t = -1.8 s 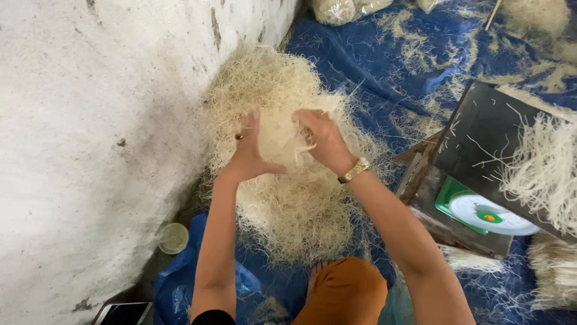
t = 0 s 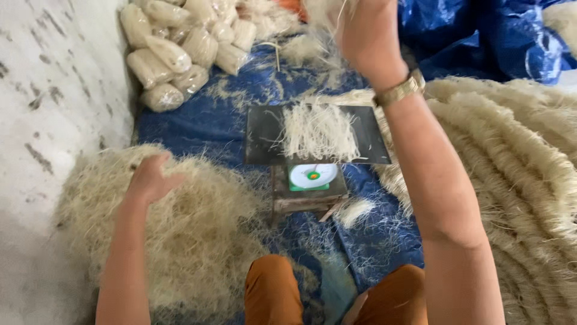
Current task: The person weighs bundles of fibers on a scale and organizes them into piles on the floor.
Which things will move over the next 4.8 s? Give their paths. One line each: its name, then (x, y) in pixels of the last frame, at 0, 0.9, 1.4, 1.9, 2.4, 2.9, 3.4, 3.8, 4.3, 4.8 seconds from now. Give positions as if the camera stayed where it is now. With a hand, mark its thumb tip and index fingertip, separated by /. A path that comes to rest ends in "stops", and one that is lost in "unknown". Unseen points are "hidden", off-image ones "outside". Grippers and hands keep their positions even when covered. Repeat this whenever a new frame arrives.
handful of tangled fibers: (326, 23) (303, 123) (312, 123) (312, 123) (312, 123) (312, 123) (312, 123) (312, 123) (312, 123) hidden
handful of tangled fibers: hidden hidden hidden hidden hidden (133, 244) (146, 237) (160, 193) (141, 171) (316, 62)
left hand: (185, 182)/(170, 161) (266, 128)/(262, 128) (235, 141)/(234, 139) (238, 143)/(234, 139) (198, 238)/(145, 228) (154, 254)/(158, 245) (165, 252)/(123, 221) (178, 249)/(168, 239) (158, 230)/(156, 232) (179, 207)/(161, 190)
right hand: (334, 19)/(357, 13) (326, 127)/(314, 113) (367, 118)/(369, 107) (422, 141)/(423, 136) (366, 227)/(361, 221) (149, 260)/(118, 227) (149, 239)/(142, 228) (189, 181)/(188, 182) (174, 148)/(178, 163) (335, 70)/(327, 46)

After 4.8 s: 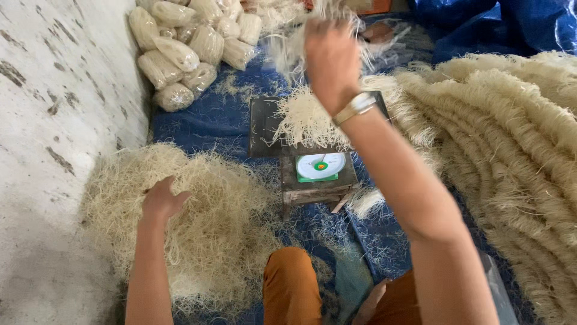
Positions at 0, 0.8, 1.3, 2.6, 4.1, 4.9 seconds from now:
handful of tangled fibers: (311, 43) (310, 88) (332, 92) hidden hidden hidden
small bundle of straight white fibers: (366, 202) (366, 202) (366, 202) (383, 207) (318, 68) (325, 86)
left hand: (191, 198)/(173, 182) (236, 180)/(227, 161) (241, 201)/(232, 177) (379, 218)/(374, 221) (297, 81)/(294, 89) (295, 88)/(290, 115)
right hand: (332, 51)/(322, 26) (302, 117)/(307, 87) (345, 110)/(356, 84) (370, 222)/(373, 222) (352, 75)/(349, 77) (354, 87)/(357, 105)

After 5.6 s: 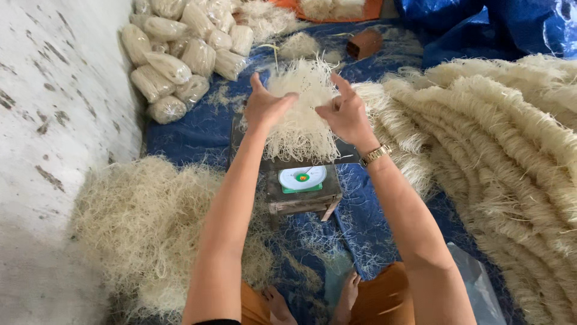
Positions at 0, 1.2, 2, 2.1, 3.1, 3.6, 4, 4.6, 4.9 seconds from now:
left hand: (296, 98)/(262, 83) (301, 148)/(270, 94) (303, 112)/(277, 99) (300, 109)/(278, 97) (277, 152)/(252, 88) (261, 206)/(266, 189) (333, 275)/(342, 256) (383, 161)/(387, 153) (400, 152)/(408, 141)
right hand: (321, 114)/(333, 81) (331, 113)/(339, 95) (325, 122)/(336, 103) (326, 118)/(338, 100) (326, 126)/(352, 91) (394, 221)/(383, 208) (406, 245)/(400, 231) (398, 155)/(429, 139) (403, 146)/(423, 133)

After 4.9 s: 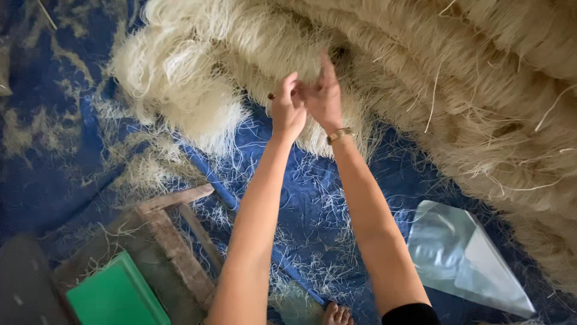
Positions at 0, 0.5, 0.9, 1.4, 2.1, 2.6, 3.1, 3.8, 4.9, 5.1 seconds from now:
sheaf of straight pale fibers: hidden (317, 60) (312, 61) (335, 56) (335, 57) (502, 129) (475, 187) hidden outside outside
left hand: (298, 97)/(299, 69) (304, 87)/(313, 80) (290, 89)/(299, 67) (291, 92)/(298, 76) (315, 89)/(316, 61) (308, 83)/(312, 63) (314, 317)/(316, 292) unknown
right hand: (295, 86)/(316, 43) (302, 89)/(325, 48) (300, 81)/(321, 33) (332, 71)/(346, 36) (337, 79)/(342, 52) (514, 215)/(563, 204) (509, 282)/(494, 306) unknown

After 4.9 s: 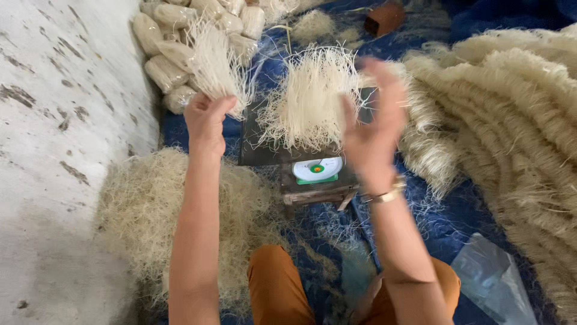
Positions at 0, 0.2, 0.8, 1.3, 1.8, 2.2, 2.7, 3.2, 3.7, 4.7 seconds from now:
sheaf of straight pale fibers: (215, 68) (235, 68) (274, 86) (268, 98) (265, 95) (265, 92) (270, 79) (261, 90) (257, 83) (166, 169)
left hand: (238, 99)/(229, 94) (253, 100)/(243, 99) (274, 97)/(275, 102) (258, 89)/(261, 105) (243, 87)/(248, 105) (256, 97)/(244, 98) (273, 115)/(254, 98) (255, 108)/(247, 92) (241, 86)/(236, 81) (133, 181)/(139, 176)
right hand: (343, 98)/(364, 64) (389, 82)/(408, 64) (365, 98)/(364, 82) (378, 98)/(384, 78) (392, 98)/(395, 83) (387, 91)/(396, 79) (261, 114)/(265, 85) (288, 106)/(278, 86) (285, 100)/(277, 93) (277, 113)/(263, 90)

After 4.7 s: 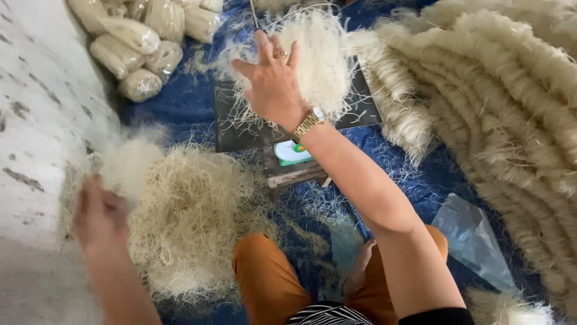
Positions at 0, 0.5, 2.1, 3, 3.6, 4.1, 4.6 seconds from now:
large bundle of pale fibers: (307, 68) (307, 68) (307, 68) (321, 67) (326, 55) (408, 156) (420, 272)
sheaf of straight pale fibers: (128, 167) (296, 226) (434, 158) stops
left hand: (88, 186)/(96, 178) (266, 227)/(275, 221) (427, 195)/(425, 183) (300, 25)/(279, 53) (333, 42)/(336, 40) (381, 163)/(395, 142) (425, 281)/(423, 253)
right hand: (251, 93)/(232, 68) (360, 130)/(362, 136) unknown

